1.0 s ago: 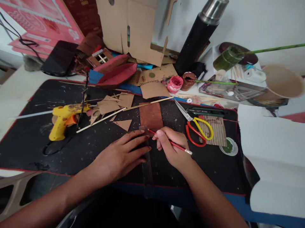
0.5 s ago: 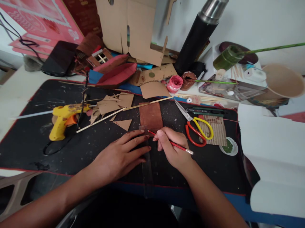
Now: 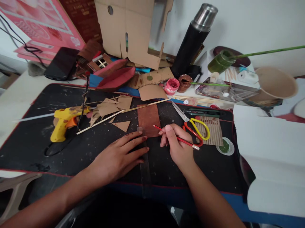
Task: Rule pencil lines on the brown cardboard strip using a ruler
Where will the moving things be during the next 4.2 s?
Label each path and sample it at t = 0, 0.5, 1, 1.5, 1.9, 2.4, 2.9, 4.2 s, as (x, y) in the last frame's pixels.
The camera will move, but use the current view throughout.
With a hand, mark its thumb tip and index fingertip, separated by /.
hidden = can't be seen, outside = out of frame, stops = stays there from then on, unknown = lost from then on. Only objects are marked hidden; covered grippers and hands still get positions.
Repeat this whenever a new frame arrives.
red pencil: (177, 137) (181, 134) (182, 135) (183, 139) (176, 137) (176, 135) (178, 137) (180, 132)
clear plastic ruler: (144, 163) (145, 164) (145, 164) (144, 165) (145, 165) (149, 165) (152, 164) (155, 164)
left hand: (141, 158)/(148, 149) (142, 157)/(148, 149) (143, 156)/(148, 148) (144, 156)/(149, 149) (143, 156)/(148, 149) (148, 157)/(151, 151) (146, 159)/(154, 152) (151, 157)/(158, 148)
right hand: (166, 126)/(160, 136) (173, 121)/(164, 131) (176, 122)/(166, 131) (176, 127)/(165, 130) (166, 127)/(160, 128) (166, 127)/(160, 128) (169, 127)/(161, 130) (172, 121)/(163, 127)

